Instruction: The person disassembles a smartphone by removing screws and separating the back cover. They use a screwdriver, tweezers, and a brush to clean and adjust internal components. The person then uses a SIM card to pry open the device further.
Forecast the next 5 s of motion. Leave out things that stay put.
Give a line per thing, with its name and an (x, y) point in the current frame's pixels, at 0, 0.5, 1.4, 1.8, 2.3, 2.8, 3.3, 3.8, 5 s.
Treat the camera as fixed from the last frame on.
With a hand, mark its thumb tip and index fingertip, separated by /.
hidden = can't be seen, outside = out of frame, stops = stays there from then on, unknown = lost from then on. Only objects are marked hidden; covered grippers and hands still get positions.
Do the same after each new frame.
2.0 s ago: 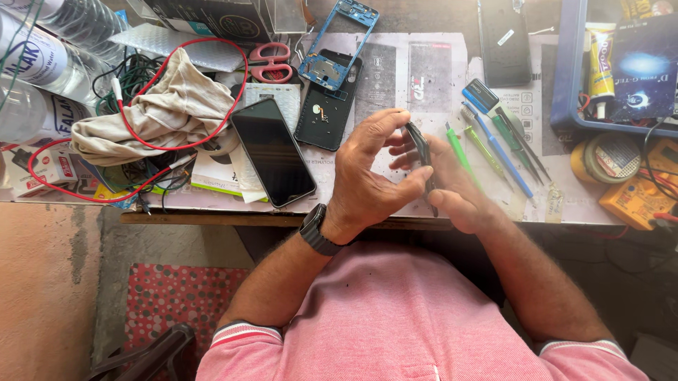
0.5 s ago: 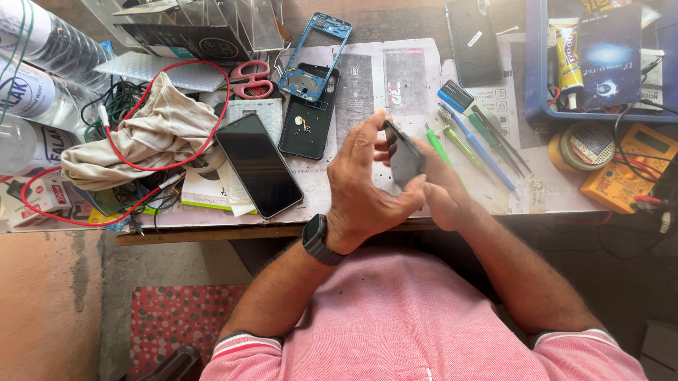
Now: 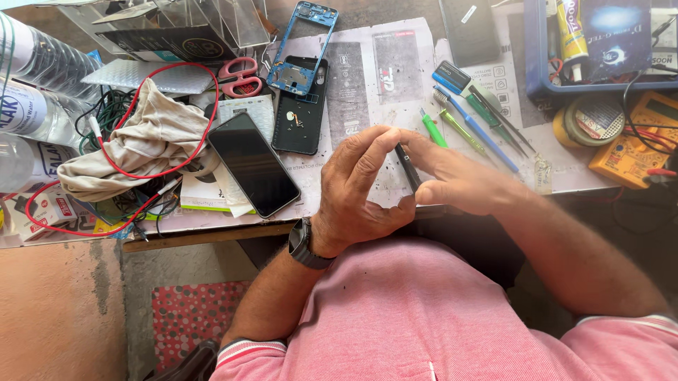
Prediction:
black partly disassembled smartphone: (408, 169) (406, 163) (420, 146) (407, 137) (388, 143) (385, 145) (379, 143) (380, 146) (372, 150)
left hand: (412, 185)/(394, 132) (420, 187)/(405, 154) (432, 174)/(417, 129) (415, 140)/(389, 96) (377, 128)/(355, 104) (381, 140)/(353, 106) (385, 154)/(359, 105) (387, 160)/(357, 108) (363, 167)/(351, 111)
right hand: (424, 199)/(388, 133) (413, 191)/(389, 131) (452, 158)/(404, 114) (444, 143)/(396, 115) (415, 171)/(386, 140) (411, 175)/(387, 146) (407, 180)/(392, 142) (409, 183)/(392, 145) (395, 189)/(386, 146)

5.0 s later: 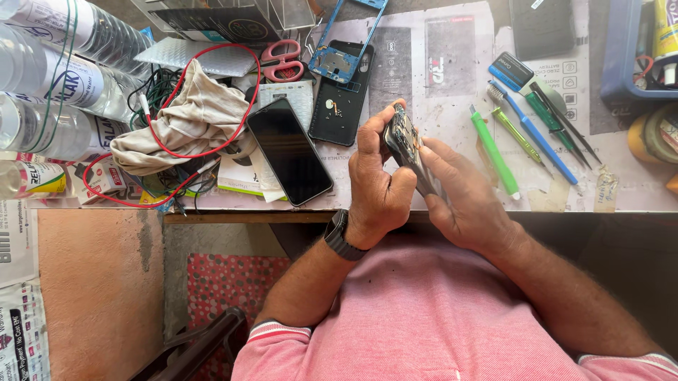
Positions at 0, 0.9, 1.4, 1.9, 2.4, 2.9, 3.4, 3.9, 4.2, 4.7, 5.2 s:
black partly disassembled smartphone: (409, 151) (426, 153) (426, 152) (421, 152) (425, 158) (424, 158) (432, 155) (444, 179) (448, 181) (438, 169) (430, 175)
left hand: (399, 168)/(391, 109) (434, 166)/(407, 106) (437, 165)/(404, 107) (436, 163)/(407, 106) (442, 171)/(416, 113) (435, 173)/(414, 109) (437, 188)/(415, 116) (458, 209)/(440, 141) (462, 218)/(446, 149) (434, 194)/(435, 135) (413, 198)/(428, 143)
right hand: (430, 193)/(425, 148) (445, 191)/(412, 143) (445, 190)/(409, 139) (455, 157)/(457, 130) (470, 155)/(452, 138) (475, 164)/(476, 138) (422, 214)/(416, 121) (458, 210)/(422, 132) (456, 216)/(417, 133) (435, 214)/(426, 113) (428, 221)/(419, 118)

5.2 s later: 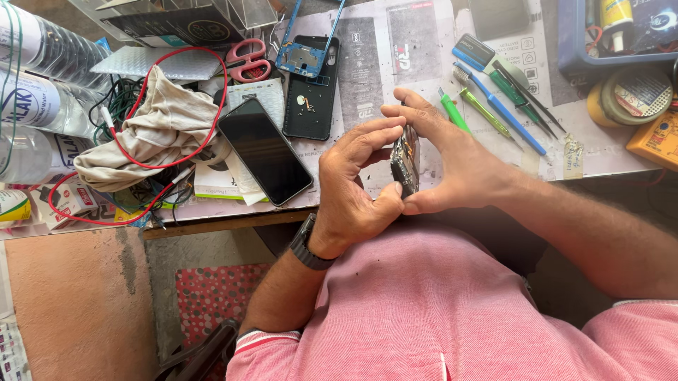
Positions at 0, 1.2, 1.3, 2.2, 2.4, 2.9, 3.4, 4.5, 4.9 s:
black partly disassembled smartphone: (406, 160) (401, 161) (403, 158) (421, 151) (421, 142) (420, 142) (432, 137) (422, 129) (418, 130)
purple printed plastic card: (655, 17) (655, 17) (655, 17) (655, 17) (655, 17) (655, 17) (655, 17) (555, 122) (511, 168)
left hand: (392, 184)/(401, 128) (386, 179)/(398, 149) (386, 174)/(398, 145) (422, 175)/(417, 102) (423, 169)/(415, 99) (433, 169)/(419, 101) (440, 162)/(420, 92) (435, 152)/(419, 87) (433, 152)/(415, 89)
right hand: (409, 207)/(390, 106) (396, 208)/(391, 110) (395, 206)/(393, 106) (436, 169)/(404, 102) (497, 106)/(504, 74) (461, 130)/(465, 119) (483, 147)/(486, 135) outside (535, 172)/(556, 113)

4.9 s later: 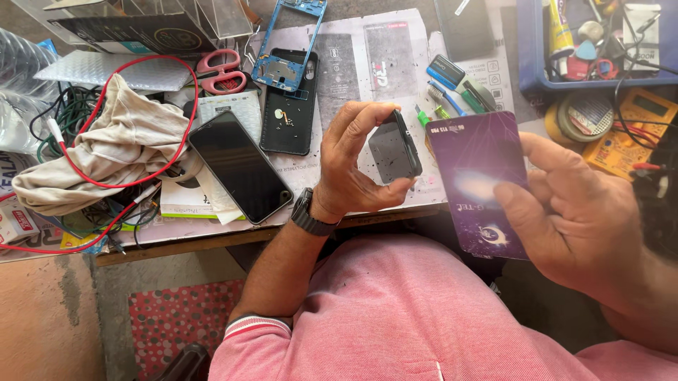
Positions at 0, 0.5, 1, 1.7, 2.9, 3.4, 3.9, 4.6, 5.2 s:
black partly disassembled smartphone: (394, 147) (396, 148) (410, 151) (426, 137) (422, 138) (423, 140) (419, 141) (414, 142) (413, 140)
purple printed plastic card: (483, 184) (470, 188) (452, 179) (470, 146) (446, 130) (446, 131) (437, 127) (423, 126) (418, 118)
left hand: (408, 168)/(392, 107) (417, 168)/(395, 106) (430, 172)/(412, 105) (416, 164)/(409, 110) (413, 165)/(405, 114) (411, 162)/(405, 117) (411, 162)/(404, 116) (407, 168)/(397, 114) (408, 168)/(400, 111)
right hand: (506, 188)/(522, 134) (488, 194)/(495, 135) (460, 186)/(463, 120) (475, 139)/(474, 92) (462, 157)/(457, 117) (464, 156)/(453, 115) (458, 154)/(449, 117) (439, 158)/(438, 122) (435, 153)/(435, 119)

